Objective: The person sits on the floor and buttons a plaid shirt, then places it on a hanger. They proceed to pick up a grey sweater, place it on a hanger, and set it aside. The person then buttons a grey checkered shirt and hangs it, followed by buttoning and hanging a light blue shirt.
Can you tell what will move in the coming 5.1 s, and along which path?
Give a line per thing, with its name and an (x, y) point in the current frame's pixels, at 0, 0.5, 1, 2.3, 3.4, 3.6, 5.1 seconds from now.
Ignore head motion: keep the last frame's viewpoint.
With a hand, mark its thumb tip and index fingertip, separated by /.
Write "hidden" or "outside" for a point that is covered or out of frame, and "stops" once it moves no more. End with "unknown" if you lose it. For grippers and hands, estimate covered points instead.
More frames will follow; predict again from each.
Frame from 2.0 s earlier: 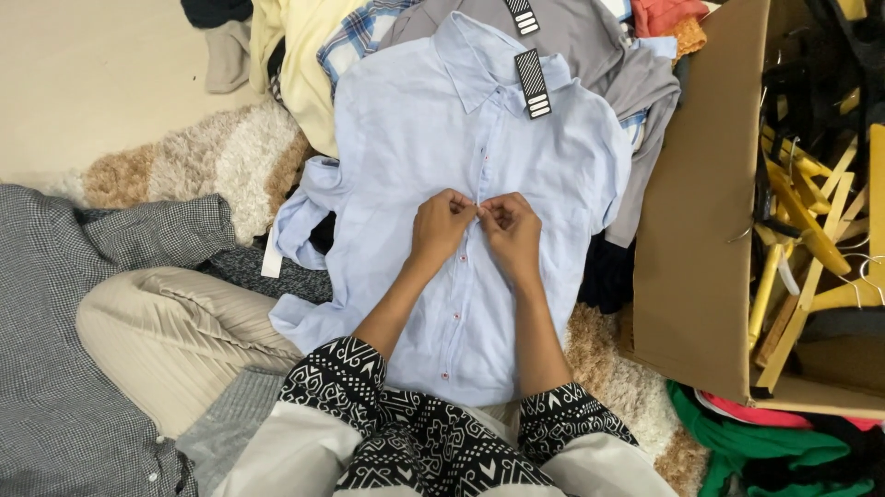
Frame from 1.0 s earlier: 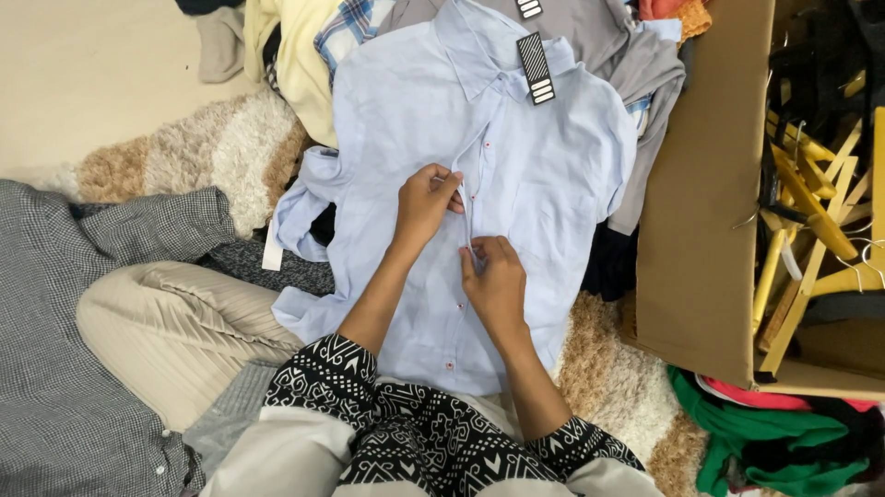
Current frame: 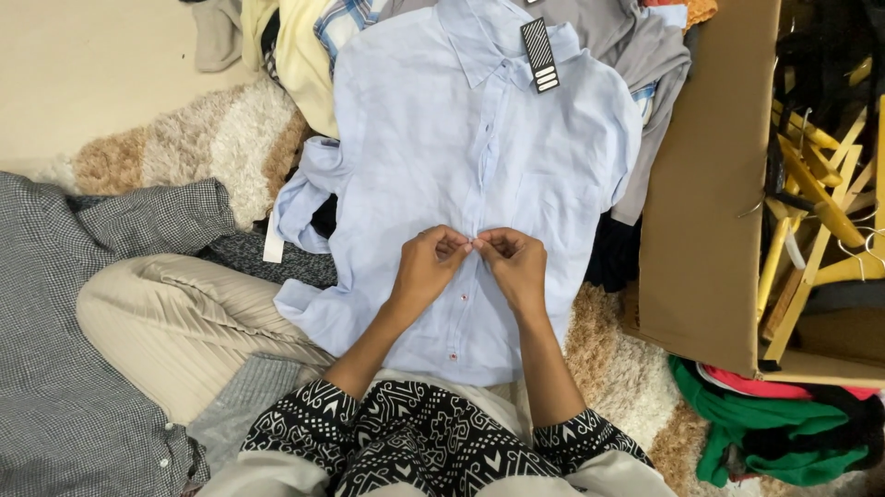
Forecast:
black plastic hanger: hidden hidden hidden (866, 292) (866, 292) outside outside
left hand: (471, 246)/(467, 243) (469, 247)/(465, 247) (461, 241)/(463, 244) (404, 15)/outside (647, 240)/(661, 241) (734, 276)/(759, 279) outside
right hand: (472, 241)/(476, 237) (472, 245)/(474, 241) (460, 247)/(463, 244) (638, 83)/(633, 66) (795, 282)/(796, 270) (884, 289)/outside outside

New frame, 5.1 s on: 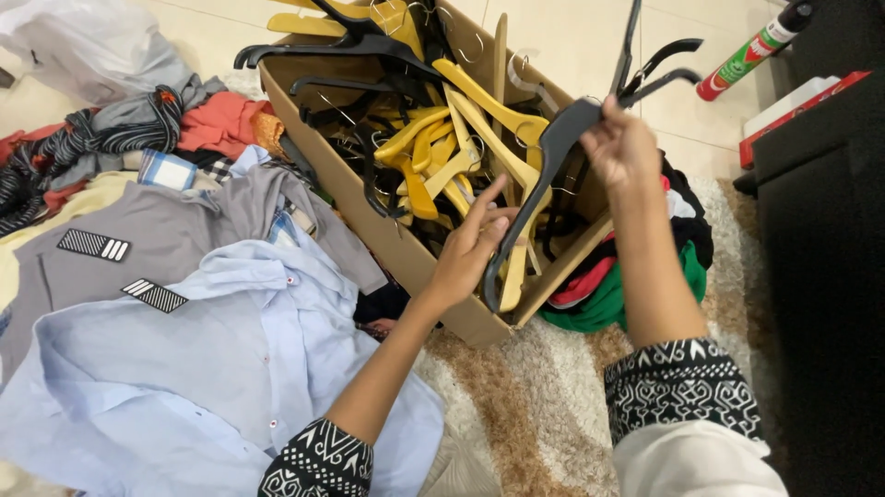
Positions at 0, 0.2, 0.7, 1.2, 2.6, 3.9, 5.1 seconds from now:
light blue shirt: (221, 393) (221, 393) (221, 393) (221, 393) (218, 445) (215, 449) (193, 458)
black plastic hanger: (570, 128) (557, 168) (501, 220) (224, 335) (140, 350) outside outside
left hand: (505, 222)/(504, 182) (519, 264)/(525, 227) (455, 292)/(463, 251) (160, 395)/(183, 319) (34, 445)/(8, 385) outside outside
right hand: (608, 99)/(607, 102) (588, 145)/(592, 153) (552, 186)/(561, 189) (249, 371)/(263, 300) (169, 358)/(170, 355) (221, 321)/(214, 298) (126, 322)/(119, 322)

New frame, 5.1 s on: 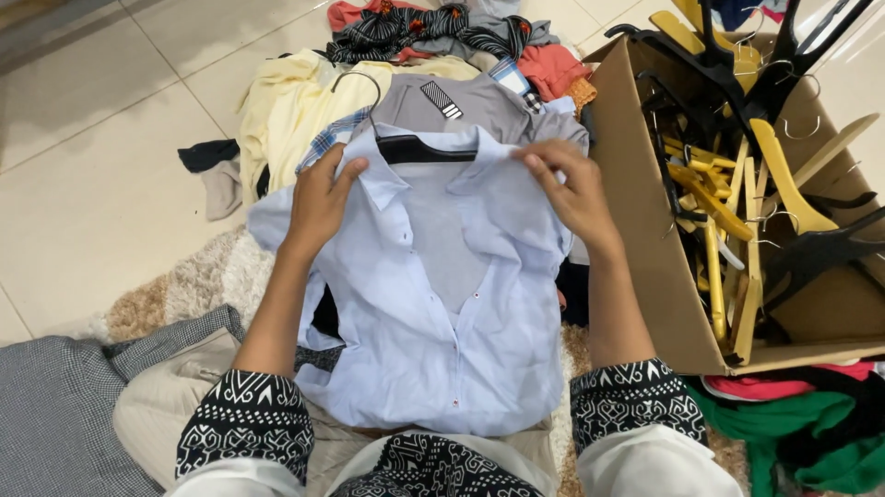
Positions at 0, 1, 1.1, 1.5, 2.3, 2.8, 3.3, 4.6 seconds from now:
light blue shirt: (442, 283) (446, 269) (447, 268) (442, 262) (442, 264) (441, 253) stops
black plastic hanger: (401, 146) (436, 111) stops
left hand: (362, 161)/(359, 165) (368, 130)/(350, 129) (372, 136)/(354, 133) (442, 296)/(430, 274) (456, 293)/(434, 290) (443, 289)/(442, 290) (440, 289)/(441, 285) (453, 291)/(450, 284)
right hand: (523, 163)/(510, 160) (487, 119)/(498, 112) (484, 129)/(494, 120) (503, 240)/(500, 228) (473, 293)/(477, 286) (461, 292)/(466, 294) (448, 290)/(455, 289) (455, 289)/(455, 289)

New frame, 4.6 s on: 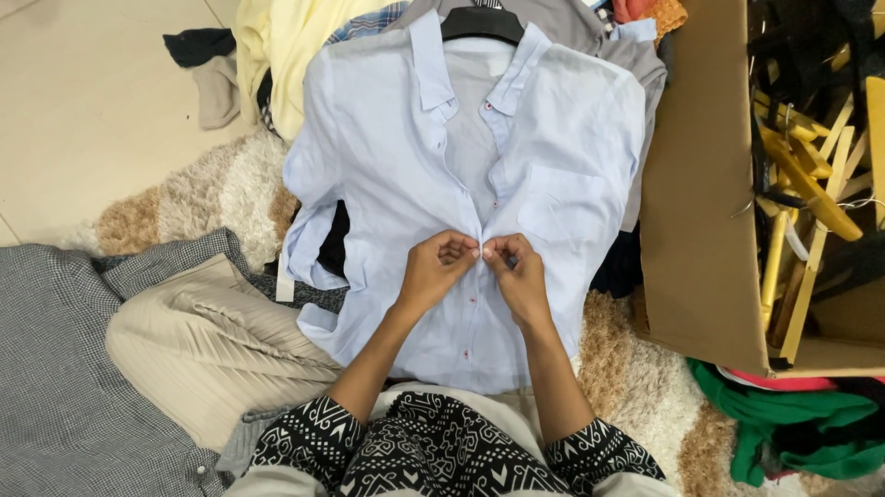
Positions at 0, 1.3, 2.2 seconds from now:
left hand: (480, 253)/(476, 244) (474, 246)/(461, 250) (453, 197)/(444, 198)
right hand: (481, 249)/(481, 249) (500, 223)/(501, 206) (492, 211)/(496, 211)

